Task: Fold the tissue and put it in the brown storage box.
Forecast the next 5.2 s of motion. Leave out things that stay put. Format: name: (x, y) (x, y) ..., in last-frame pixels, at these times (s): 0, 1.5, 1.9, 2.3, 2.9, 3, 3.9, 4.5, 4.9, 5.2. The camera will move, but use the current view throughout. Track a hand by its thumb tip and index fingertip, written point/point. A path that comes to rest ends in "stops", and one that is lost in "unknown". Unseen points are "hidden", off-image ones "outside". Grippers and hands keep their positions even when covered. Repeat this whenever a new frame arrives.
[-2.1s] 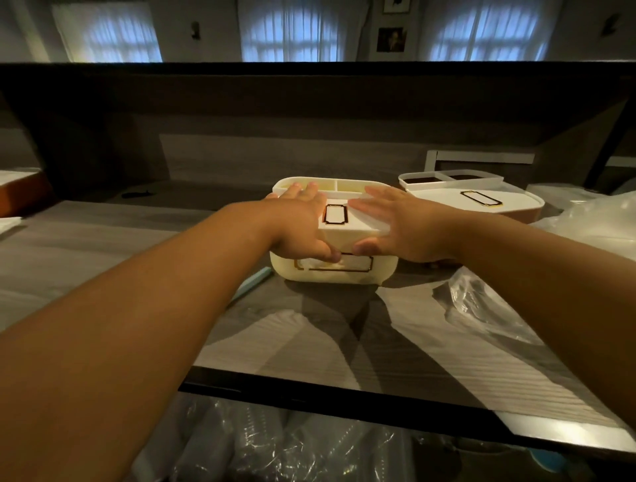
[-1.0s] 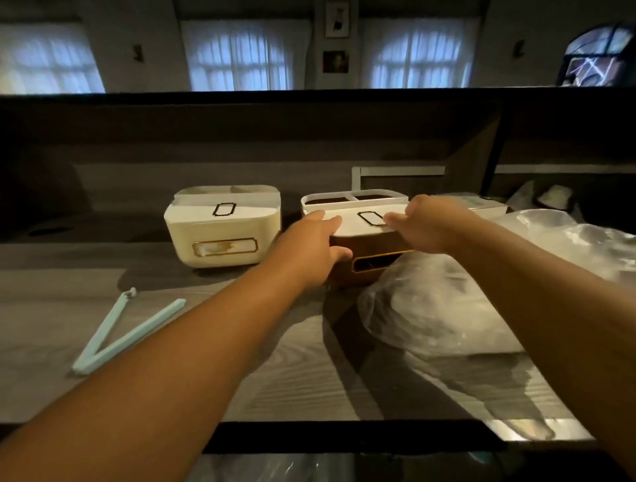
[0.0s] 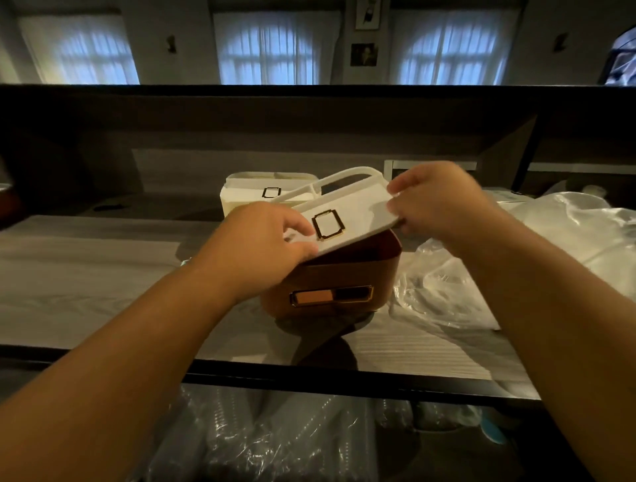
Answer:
white lid of the brown box: (331, 216) (404, 245) stops
clear plastic bag of tissues: (542, 238) (542, 238) (534, 258) (535, 257) (533, 254) (533, 255) (538, 275) (536, 257) stops
stack of white tissues: hidden hidden hidden hidden hidden hidden (500, 239) (414, 281) (388, 305) (387, 311)
left hand: (318, 241)/(321, 228) (484, 278)/(497, 274) (479, 291)/(488, 243) (488, 295)/(494, 295) (487, 300)/(502, 275) (483, 301)/(500, 279) (500, 285)/(459, 229) (411, 307)/(403, 245) (366, 312)/(375, 254) (371, 312)/(362, 268)
right hand: (394, 206)/(383, 195) (535, 267)/(517, 275) (550, 295)/(535, 279) (532, 290)/(499, 288) (520, 299)/(508, 286) (516, 298)/(505, 279) (505, 210)/(502, 215) (437, 295)/(427, 271) (411, 321)/(409, 268) (405, 306)/(405, 265)

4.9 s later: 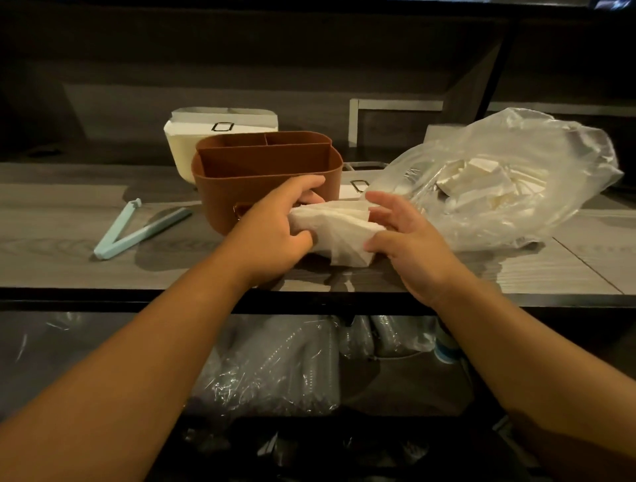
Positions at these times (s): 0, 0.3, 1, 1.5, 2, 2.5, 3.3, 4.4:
stack of white tissues: (338, 231) (337, 237) (315, 226) (316, 227) (317, 229) (317, 231) (318, 226) (318, 235)
left hand: (315, 238)/(324, 178) (320, 237)/(310, 192) (301, 236)/(299, 189) (298, 239)/(301, 191) (299, 243)/(303, 192) (308, 240)/(301, 206) (299, 246)/(300, 206) (305, 247)/(296, 204)
right hand: (360, 245)/(360, 195) (355, 232)/(356, 191) (309, 249)/(333, 187) (325, 234)/(337, 184) (331, 236)/(335, 199) (323, 241)/(327, 192) (328, 236)/(326, 181) (321, 251)/(330, 196)

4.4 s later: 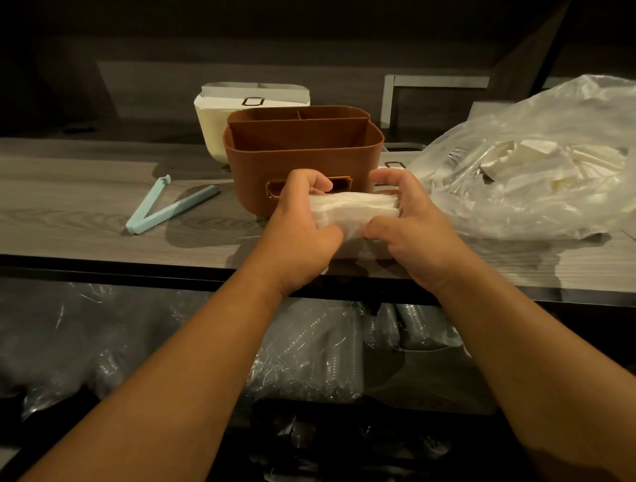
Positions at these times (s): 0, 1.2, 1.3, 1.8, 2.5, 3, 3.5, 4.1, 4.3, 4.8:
clear plastic bag of tissues: (532, 164) (532, 164) (532, 164) (532, 164) (532, 164) (532, 164) (532, 164) (541, 175) (512, 186) (515, 196)
stack of white tissues: (354, 215) (263, 93) (261, 94) (255, 106) (256, 123) (256, 150) (260, 158) (285, 191) stops
left hand: (340, 227)/(332, 180) (249, 106)/(256, 104) (246, 106)/(253, 106) (245, 125)/(255, 128) (239, 113)/(238, 105) (241, 135)/(240, 120) (246, 115)/(250, 106) (489, 166)/(513, 159) (486, 194)/(508, 169) (485, 200)/(492, 139)
right hand: (356, 233)/(368, 173) (284, 98)/(300, 98) (283, 99)/(296, 98) (269, 98)/(266, 90) (277, 143)/(261, 131) (282, 167)/(279, 172) (279, 166)/(280, 172) (522, 168)/(493, 170) (533, 178)/(502, 165) (495, 175)/(504, 161)

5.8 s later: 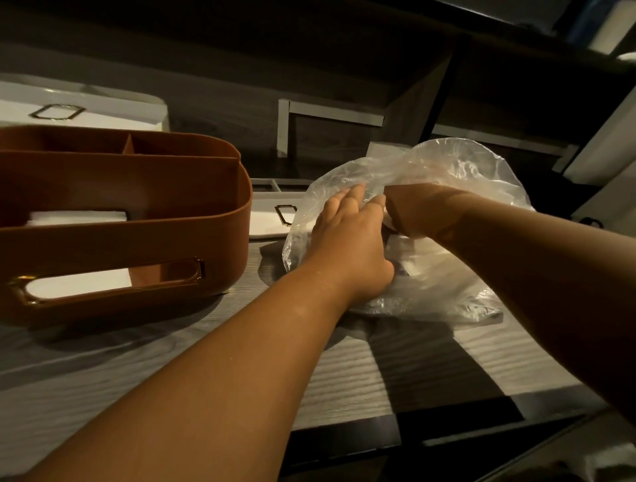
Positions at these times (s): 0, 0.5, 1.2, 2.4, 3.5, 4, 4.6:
clear plastic bag of tissues: (412, 241) (424, 250) (443, 262) stops
stack of white tissues: hidden (395, 203) (412, 203) (335, 289) (128, 329) (133, 339) (133, 348)
left hand: (387, 261)/(380, 184) (395, 228)/(366, 156) (404, 263)/(371, 157) (351, 329)/(326, 239) (83, 360)/(89, 267) (102, 369)/(116, 294) (80, 367)/(90, 280)
right hand: (389, 221)/(391, 218) (408, 191)/(390, 187) (431, 180)/(424, 172) (379, 302)/(346, 254) (194, 314)/(200, 247) (176, 356)/(196, 237) (157, 342)/(176, 258)

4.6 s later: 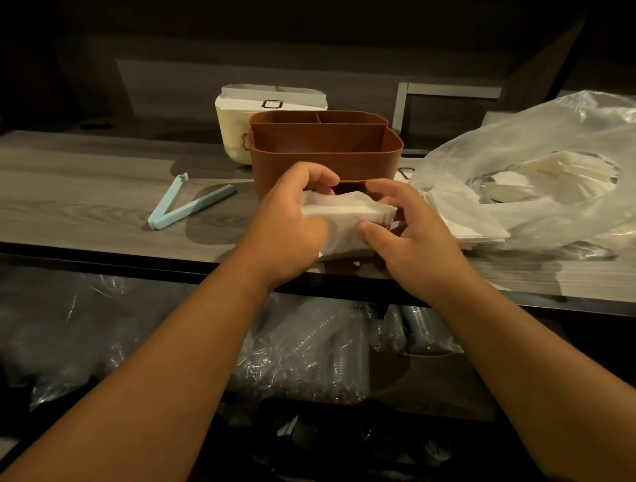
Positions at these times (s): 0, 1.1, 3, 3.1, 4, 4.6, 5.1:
stack of white tissues: (346, 220) (345, 223) hidden (314, 197) (300, 192) stops
stack of white tissues: (467, 217) (467, 217) (467, 217) (467, 217) (467, 217) (451, 214) (447, 219)
left hand: (323, 226)/(338, 177) (317, 223)/(326, 187) unknown

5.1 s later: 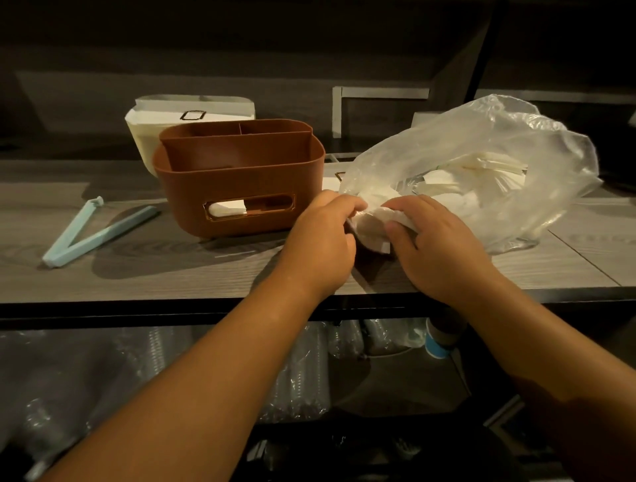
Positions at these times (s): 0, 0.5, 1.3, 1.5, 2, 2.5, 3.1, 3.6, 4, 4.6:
stack of white tissues: (376, 225) (384, 223) (364, 188) (299, 199) (275, 234) (277, 238) (279, 234) (271, 232) (272, 234) (277, 232)
left hand: (345, 229)/(366, 199) (361, 216)/(364, 210) (336, 194)/(303, 148) (273, 195)/(253, 158) (267, 235)/(234, 181) (266, 242)/(270, 213) (270, 243)/(260, 199) (273, 239)/(252, 189) (258, 239)/(241, 192) (271, 239)/(257, 203)
right hand: (389, 220)/(382, 205) (379, 230)/(380, 194) (387, 186)/(399, 145) (320, 203)/(324, 166) (295, 238)/(294, 187) (290, 241)/(278, 194) (291, 245)/(300, 182) (277, 237)/(291, 187) (285, 242)/(299, 193) (285, 236)/(293, 189)

